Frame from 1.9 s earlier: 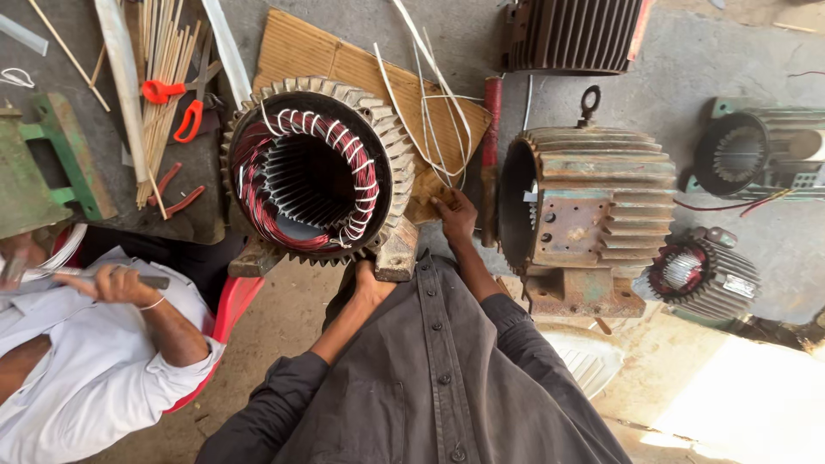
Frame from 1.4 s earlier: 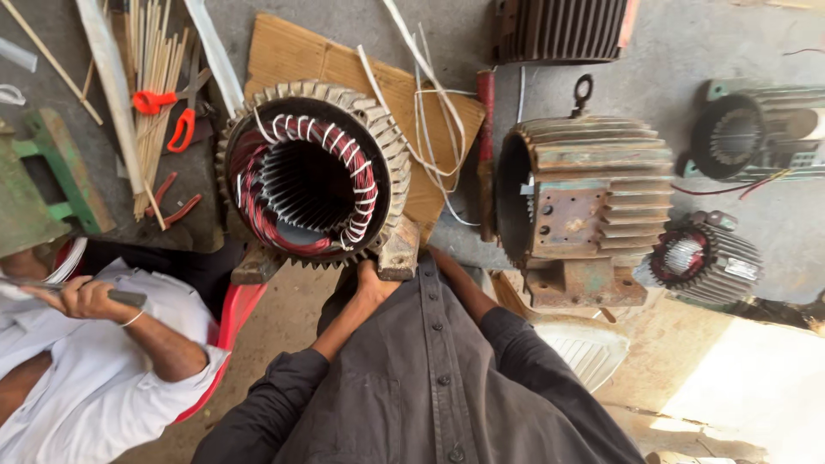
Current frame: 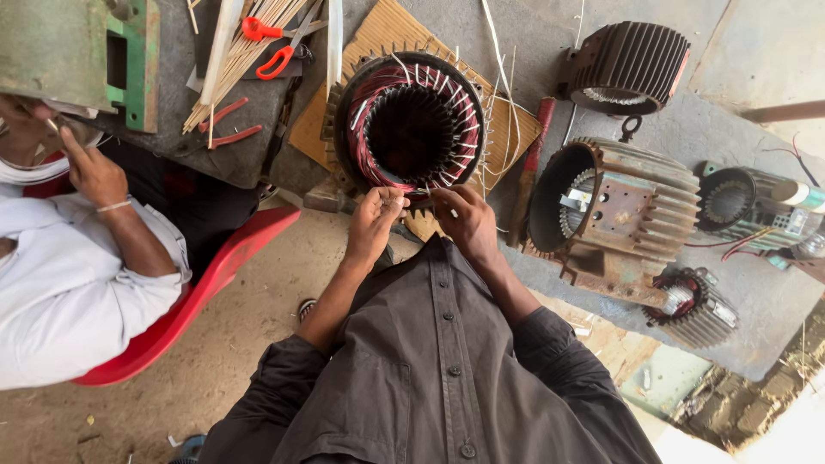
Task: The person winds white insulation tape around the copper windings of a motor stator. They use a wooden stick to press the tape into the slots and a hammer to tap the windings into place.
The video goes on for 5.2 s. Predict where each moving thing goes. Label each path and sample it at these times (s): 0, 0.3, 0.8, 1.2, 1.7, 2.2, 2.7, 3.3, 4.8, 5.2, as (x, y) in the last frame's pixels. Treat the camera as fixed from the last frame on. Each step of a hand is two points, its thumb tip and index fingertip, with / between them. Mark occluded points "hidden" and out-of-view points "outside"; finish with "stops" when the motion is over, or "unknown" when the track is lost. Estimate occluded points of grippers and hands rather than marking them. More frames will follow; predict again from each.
white binding tape length: (418, 192) (415, 192) (434, 176) (411, 200) (419, 204) (423, 199) (432, 189) (423, 206) (434, 200) (430, 203)
left hand: (399, 200)/(401, 196) (399, 195)/(399, 191) (424, 172)/(428, 159) (396, 208)/(394, 197) (404, 216)/(404, 205) (413, 227)/(410, 215) (411, 230)/(410, 221) (418, 236)/(415, 224) (431, 209)/(426, 199) (438, 221)/(437, 220)
right hand: (436, 200)/(435, 190) (442, 199)/(444, 193) (448, 175)/(449, 170) (429, 202)/(441, 200) (450, 206)/(465, 193) (428, 196)/(441, 189) (447, 168)/(453, 164) (437, 183)/(445, 192) (450, 192)/(448, 203) (438, 214)/(441, 204)

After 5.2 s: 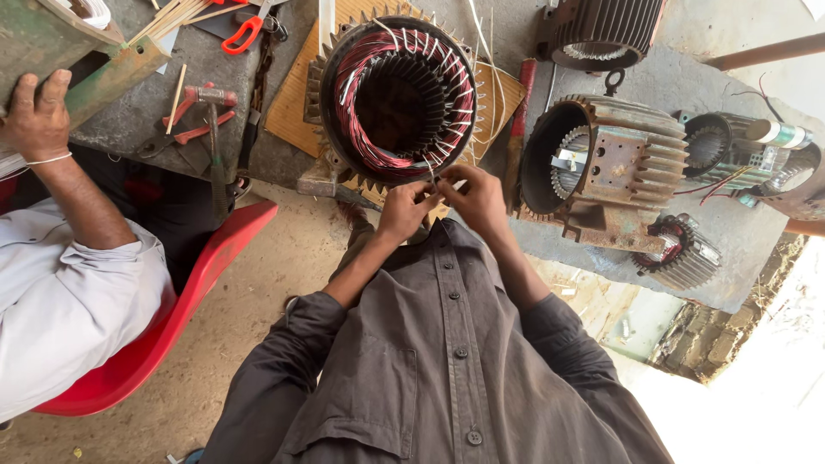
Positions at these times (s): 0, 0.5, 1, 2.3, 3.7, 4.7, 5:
left hand: (442, 192)/(439, 191) (416, 130)/(413, 119) (409, 155)/(410, 148) (417, 150)/(416, 144) (423, 154)/(423, 150) (428, 187)/(421, 188) (427, 207)/(418, 207)
right hand: (442, 184)/(444, 173) (431, 173)/(438, 171) (437, 173)/(441, 165) (446, 169)/(451, 167) (438, 162)/(438, 153) (429, 169)/(426, 171) (439, 169)/(440, 173)

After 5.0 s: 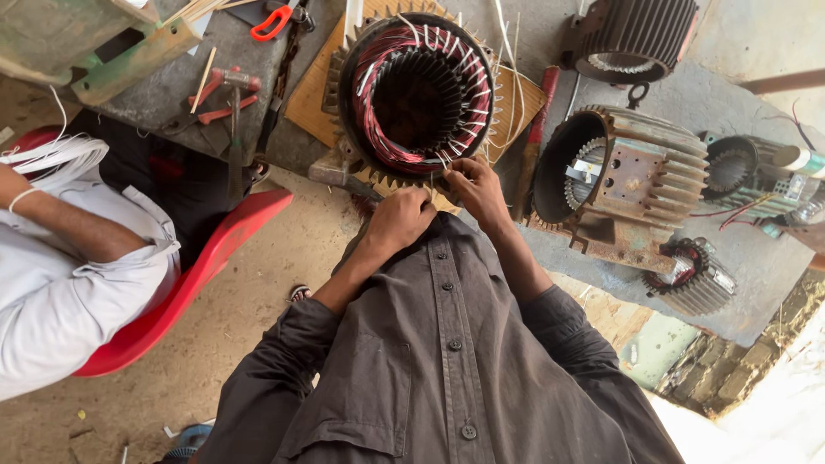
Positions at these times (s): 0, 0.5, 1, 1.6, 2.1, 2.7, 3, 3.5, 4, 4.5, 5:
white binding tape length: (443, 164) (439, 178) (439, 185) (447, 191) (449, 187) hidden hidden hidden hidden hidden hidden
orange-handled scissors: (276, 15) (276, 15) (276, 15) (276, 15) (276, 15) (276, 15) (276, 15) outside (303, 39) stops
long translucent insulation strip: hidden hidden hidden hidden hidden outside outside (349, 20) (312, 106) stops
left hand: (434, 206)/(425, 205) (450, 220)/(442, 220) (449, 230)/(445, 229) (456, 206)/(460, 211) (460, 214)/(461, 216) (414, 214)/(412, 208) (412, 211)/(412, 207) (406, 209)/(406, 207) (415, 208)/(413, 206) (413, 213)/(415, 211) (425, 228)/(429, 224)
right hand: (448, 170)/(450, 174) (441, 181)/(449, 181) (438, 199)/(445, 204) (466, 227)/(470, 229) (465, 202)/(468, 193) outside outside outside (263, 50)/(266, 51) (260, 36)/(265, 40) (298, 62)/(314, 61)

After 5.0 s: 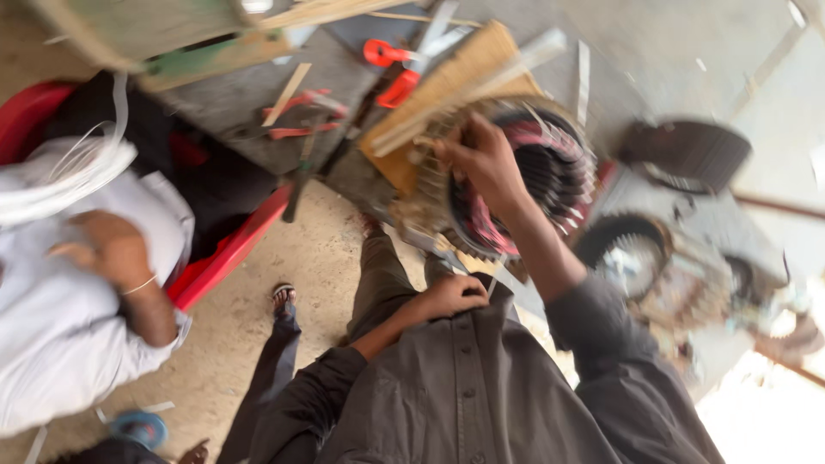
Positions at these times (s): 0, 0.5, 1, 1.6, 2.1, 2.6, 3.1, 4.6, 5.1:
white binding tape length: hidden (512, 274) (502, 278) (499, 276) (509, 272) (530, 251) stops
thin wire lacing needle: (438, 146) (530, 313) (525, 300) (519, 295) (523, 301) (515, 311) (522, 290) (521, 288) hidden
left hand: (489, 302)/(490, 297) (516, 307)/(516, 307) (502, 309)/(500, 307) (496, 309)/(495, 307) (517, 306)/(514, 303) (523, 313)/(515, 309) (523, 291)/(523, 293) (520, 289)/(522, 288) (529, 283)/(538, 265)
right hand: (438, 146)/(451, 146) (543, 314)/(534, 313) (528, 288)/(524, 286) (519, 288)/(528, 290) (540, 304)/(532, 307) (552, 256)/(550, 251) (535, 260)/(530, 250) (546, 273)/(542, 263) (539, 278)/(529, 270)

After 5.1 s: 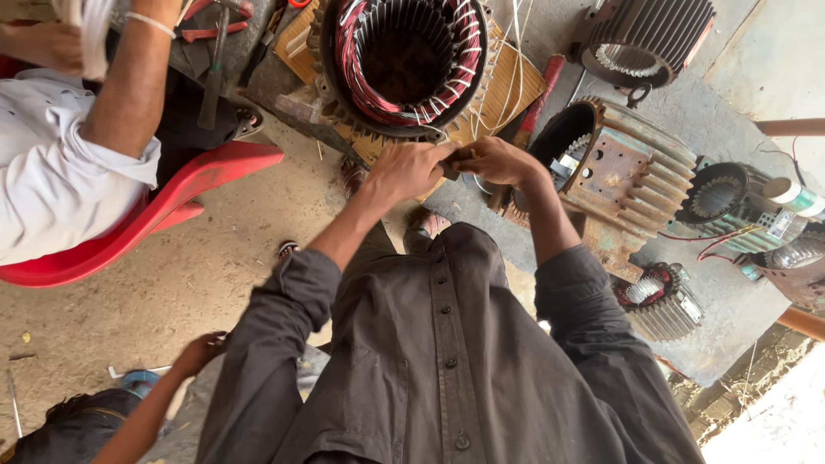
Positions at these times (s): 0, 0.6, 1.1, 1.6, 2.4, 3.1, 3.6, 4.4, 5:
thin wire lacing needle: hidden hidden hidden (408, 186) (435, 191) (439, 196) stops
left hand: (435, 166)/(447, 148) (434, 166)/(445, 156) (422, 156)/(426, 153) (413, 190)/(415, 188) (429, 191)/(436, 193) (432, 188)/(438, 185) (429, 186)/(435, 190) (439, 190)/(440, 191) (441, 185)/(444, 190)
right hand: (452, 166)/(448, 163) (473, 139)/(472, 132) (461, 138)/(462, 131) (458, 137)/(456, 144) (449, 162)/(450, 167) (452, 147)/(454, 163) (457, 145)/(448, 161) (446, 155)/(450, 161) (450, 153)/(455, 159)

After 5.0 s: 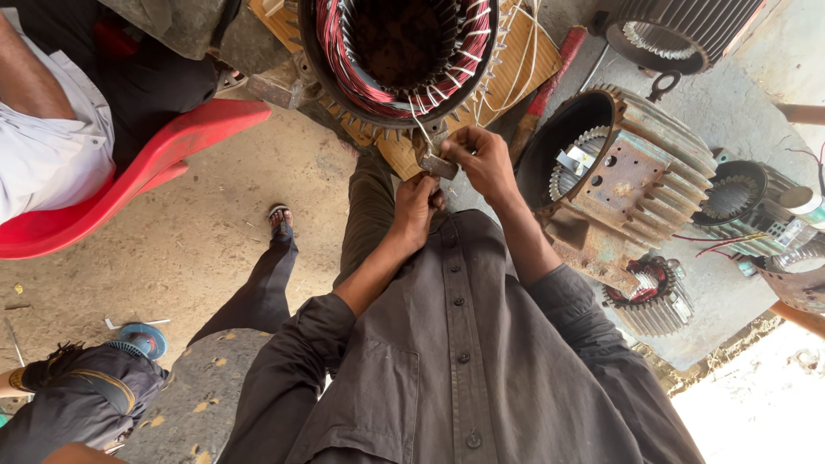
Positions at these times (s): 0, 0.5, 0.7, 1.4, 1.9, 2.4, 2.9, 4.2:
thin wire lacing needle: (437, 188) (435, 202) (438, 204) (429, 184) (431, 179) (430, 182) (429, 174) (424, 174)
left hand: (435, 177)/(438, 181) (423, 178)/(418, 185) (424, 186)/(426, 185) (426, 186)/(421, 185) (427, 178)/(430, 177) (428, 179)/(432, 179) (426, 171)/(429, 170) (420, 172)/(417, 169)
right hand: (447, 144)/(452, 148) (486, 166)/(484, 166) (457, 182)/(455, 184) (437, 179)/(431, 179) (442, 181)/(433, 185) (434, 183)/(432, 197) (436, 180)/(431, 180) (431, 172)/(428, 178)

